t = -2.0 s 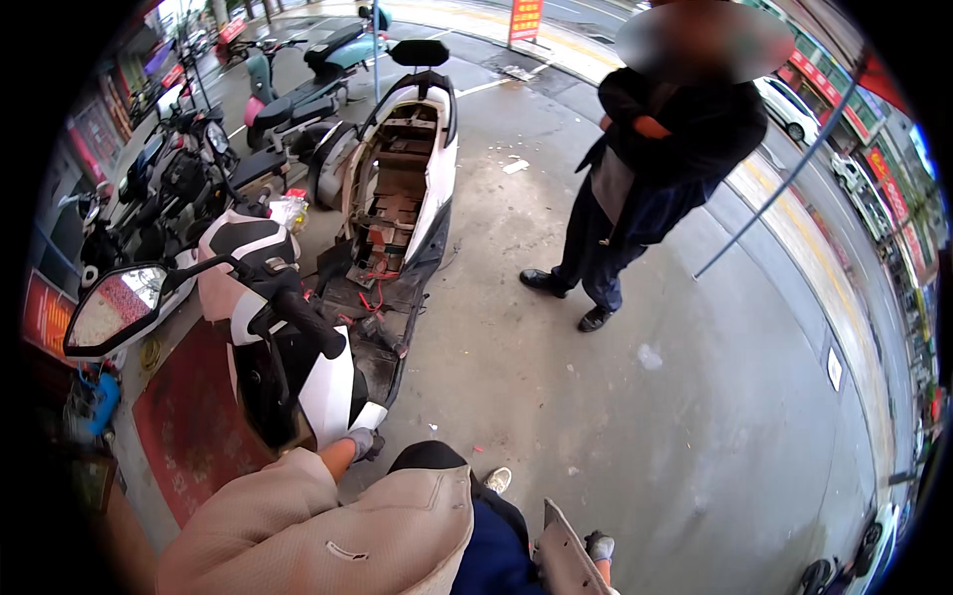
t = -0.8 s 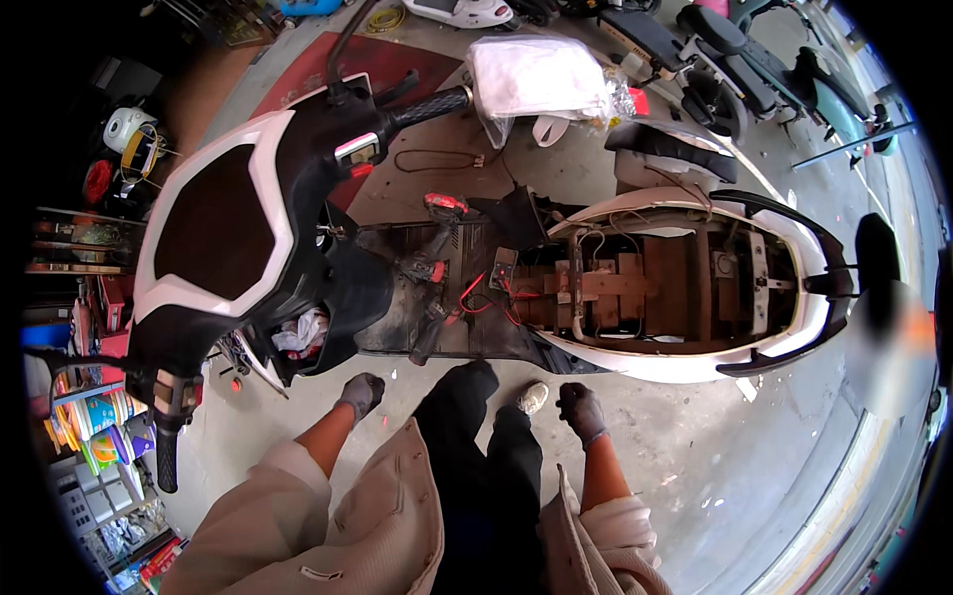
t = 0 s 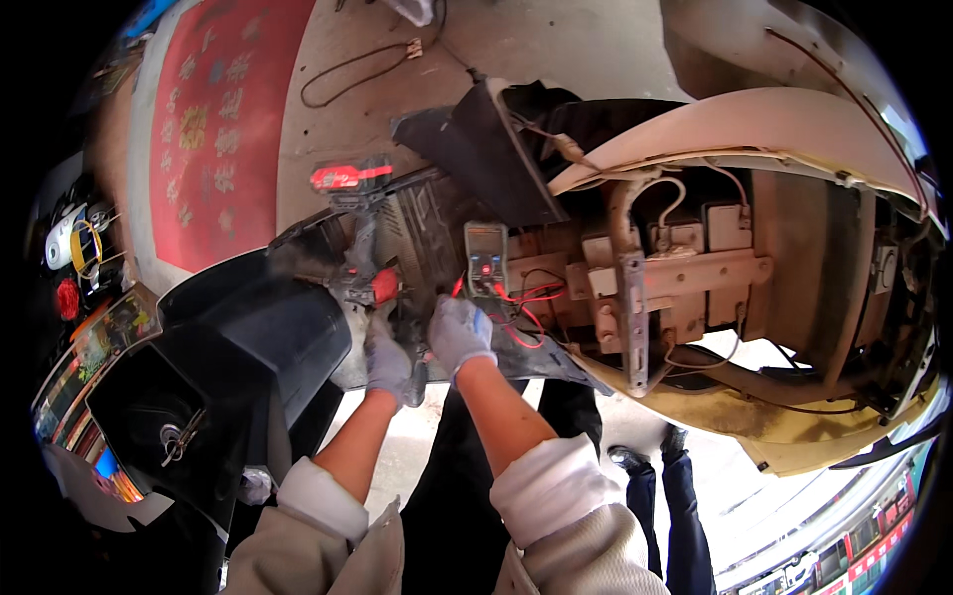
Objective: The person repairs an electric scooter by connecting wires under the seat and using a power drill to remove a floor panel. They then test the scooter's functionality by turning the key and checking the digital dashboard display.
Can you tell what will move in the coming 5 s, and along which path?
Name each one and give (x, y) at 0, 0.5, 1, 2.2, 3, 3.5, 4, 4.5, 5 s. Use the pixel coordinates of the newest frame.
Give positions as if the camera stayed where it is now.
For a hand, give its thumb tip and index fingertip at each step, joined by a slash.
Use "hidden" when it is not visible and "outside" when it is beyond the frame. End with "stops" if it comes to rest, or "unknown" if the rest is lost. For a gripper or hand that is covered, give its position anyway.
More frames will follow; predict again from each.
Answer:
red multimeter probe: (457, 289) (737, 378) (762, 363) (748, 330) hidden hidden hidden hidden (740, 328)
black multimeter probe: hidden (598, 344) (727, 237) hidden hidden hidden hidden hidden hidden
left hand: (402, 318)/(395, 298) (575, 398)/(580, 347) (714, 235)/(720, 220) (732, 243)/(731, 238) (747, 243)/(746, 234) (749, 246)/(748, 238) (751, 245)/(749, 236) (750, 247)/(746, 235) (729, 241)/(723, 243)
right hand: (435, 318)/(435, 319) (728, 419)/(725, 394) (771, 375)/(770, 372) (762, 336)/(760, 338) (751, 335)/(750, 336) (753, 335)/(749, 336) (750, 334)/(749, 334) (748, 331)/(749, 335) (756, 332)/(754, 336)

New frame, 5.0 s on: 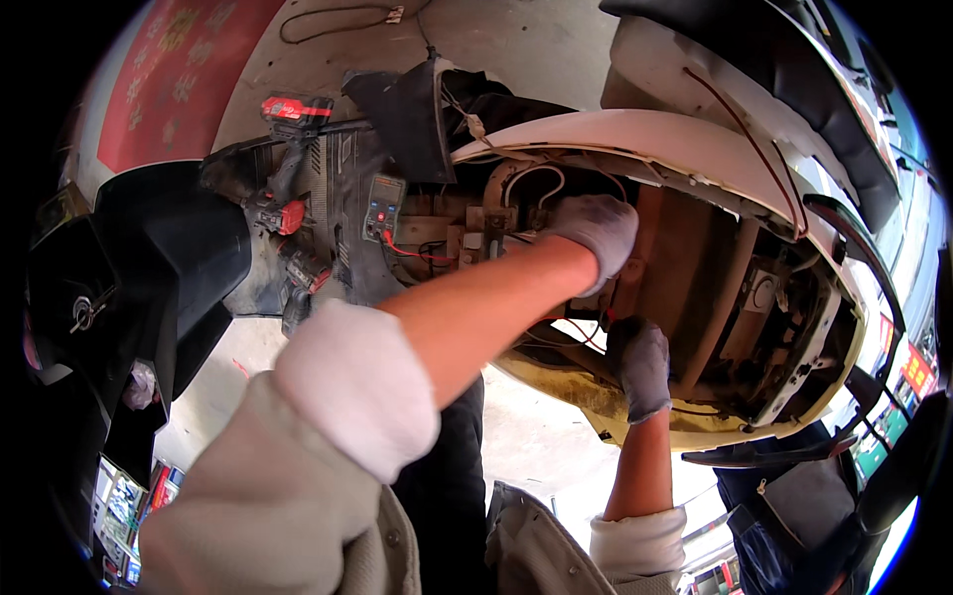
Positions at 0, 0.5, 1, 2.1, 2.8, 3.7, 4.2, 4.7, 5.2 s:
red multimeter probe: (608, 318) (526, 326) stops
left hand: (607, 235)/(602, 238) (512, 232)/(513, 226) (506, 234)/(516, 225) (523, 228)/(528, 223) (546, 226)/(546, 229) stops
right hand: (623, 325)/(621, 329) (527, 347)/(530, 350) (529, 352)/(532, 353) (529, 346)/(537, 339) (535, 340)/(542, 339) stops

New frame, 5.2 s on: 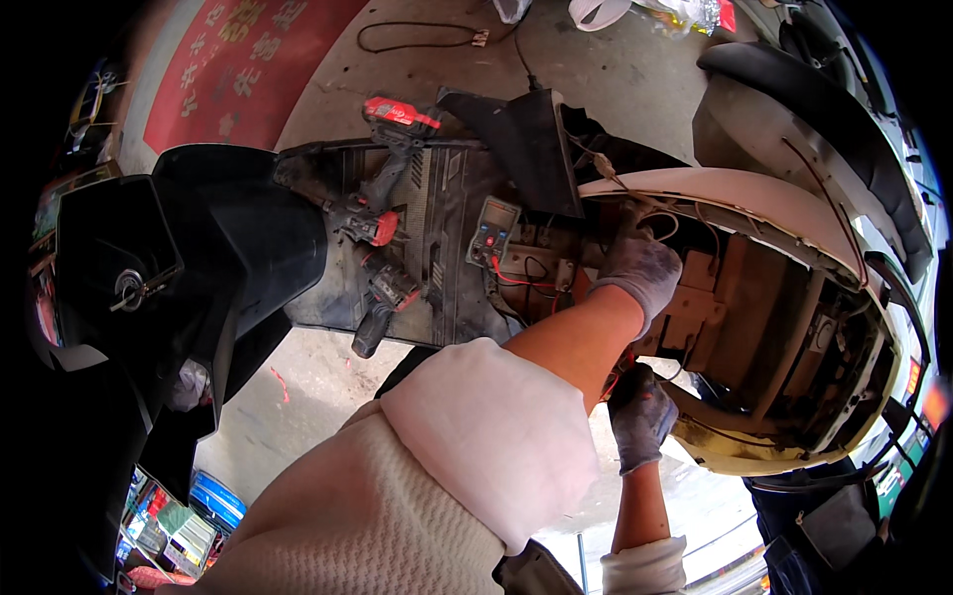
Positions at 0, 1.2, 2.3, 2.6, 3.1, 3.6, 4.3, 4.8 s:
red multimeter probe: (628, 360) (629, 359) (632, 350) (607, 357) (603, 354) hidden hidden hidden
left hand: (654, 269)/(651, 270) (634, 253)/(635, 252) (623, 231)/(624, 230) (620, 262)/(616, 256) (621, 273)/(622, 265) (644, 274)/(639, 269) stops
right hand: (627, 374)/(632, 381) (627, 372)/(634, 380) (623, 372)/(636, 364) (611, 382)/(618, 369) (605, 378)/(610, 366) (605, 373)/(616, 348) (606, 371)/(616, 355) (602, 375)/(615, 360)

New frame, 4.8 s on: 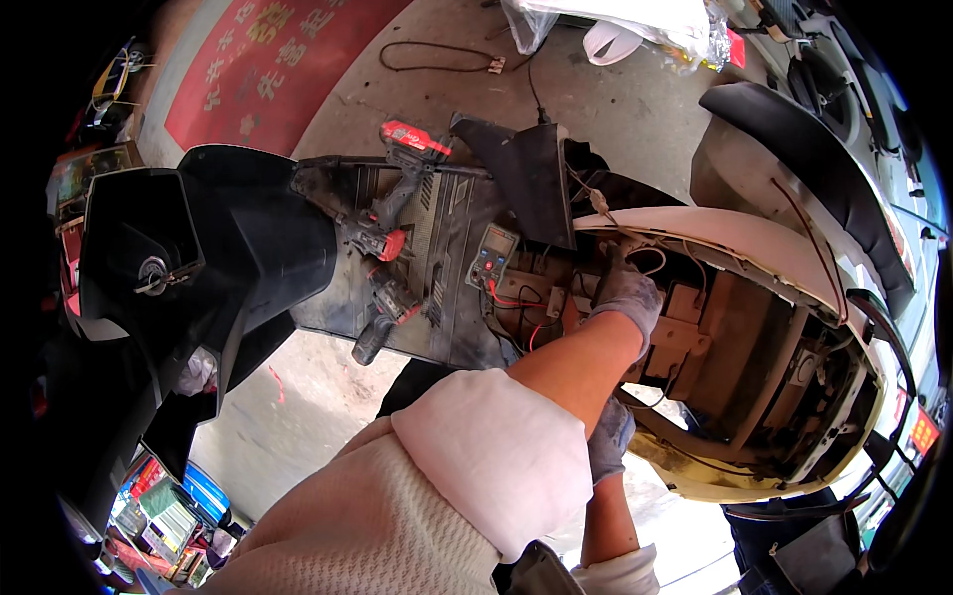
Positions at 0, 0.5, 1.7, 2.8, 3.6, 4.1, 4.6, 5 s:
left hand: (633, 308)/(632, 304) (632, 316)/(626, 309) (627, 317)/(625, 308) (598, 301)/(609, 288) (605, 307)/(602, 301) (589, 303)/(595, 290) (590, 304)/(597, 292) (606, 316)/(607, 303)
right hand: (585, 398)/(599, 385) (583, 394)/(590, 391) (579, 401)/(590, 395) (581, 392)/(587, 391) (580, 403)/(590, 392) (572, 405)/(601, 387) (567, 423)/(593, 402) (586, 403)/(599, 386)

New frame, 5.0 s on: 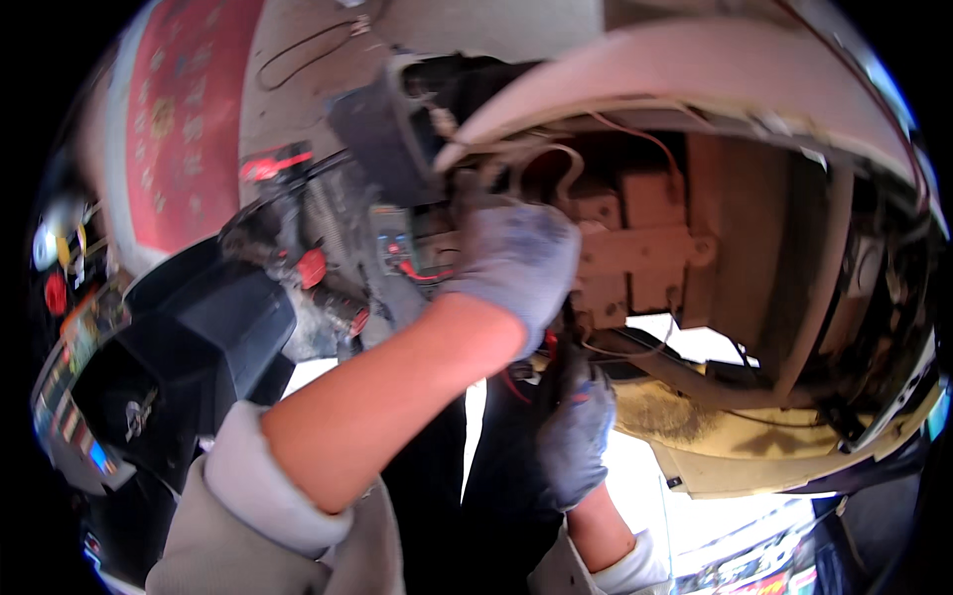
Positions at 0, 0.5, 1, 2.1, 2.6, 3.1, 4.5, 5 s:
red multimeter probe: (551, 341) hidden hidden hidden hidden hidden (457, 340) (462, 311)
left hand: (536, 261)/(536, 240) (579, 252)/(580, 237) (575, 262)/(585, 234) (488, 227)/(498, 227) (484, 214)/(501, 220) (470, 223)/(479, 227) (452, 247)/(450, 245) (448, 250)/(447, 247)
right hand: (553, 375)/(567, 348) (562, 353)/(573, 338) (566, 336)/(580, 323) (570, 344)/(572, 343) (578, 350)/(579, 344) (574, 348)/(576, 342) (460, 372)/(471, 352) (468, 323)/(474, 325)

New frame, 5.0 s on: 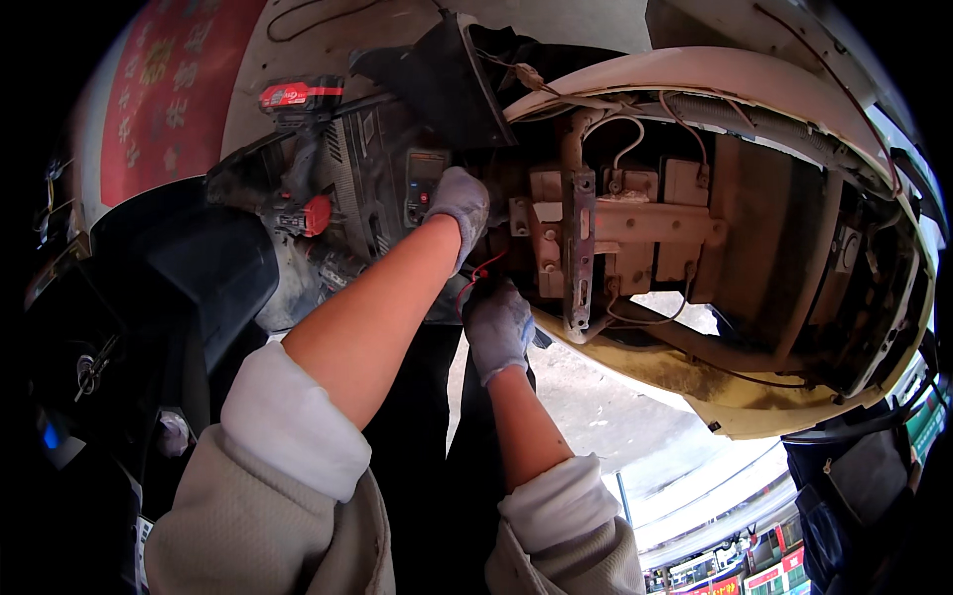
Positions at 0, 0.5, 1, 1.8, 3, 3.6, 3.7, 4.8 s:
left hand: (464, 216)/(460, 214) (471, 211)/(466, 215) (495, 214)/(490, 217) (475, 181)/(494, 178) (481, 185)/(482, 191) (444, 207)/(451, 196) (440, 211)/(447, 199) (468, 362)/(474, 326)
right hand: (483, 289)/(486, 293) (485, 282)/(490, 287) (489, 282)/(498, 282) (484, 284)/(487, 284) (470, 285)/(467, 288) (442, 294)/(447, 275) (440, 293)/(447, 274) (485, 314)/(479, 305)

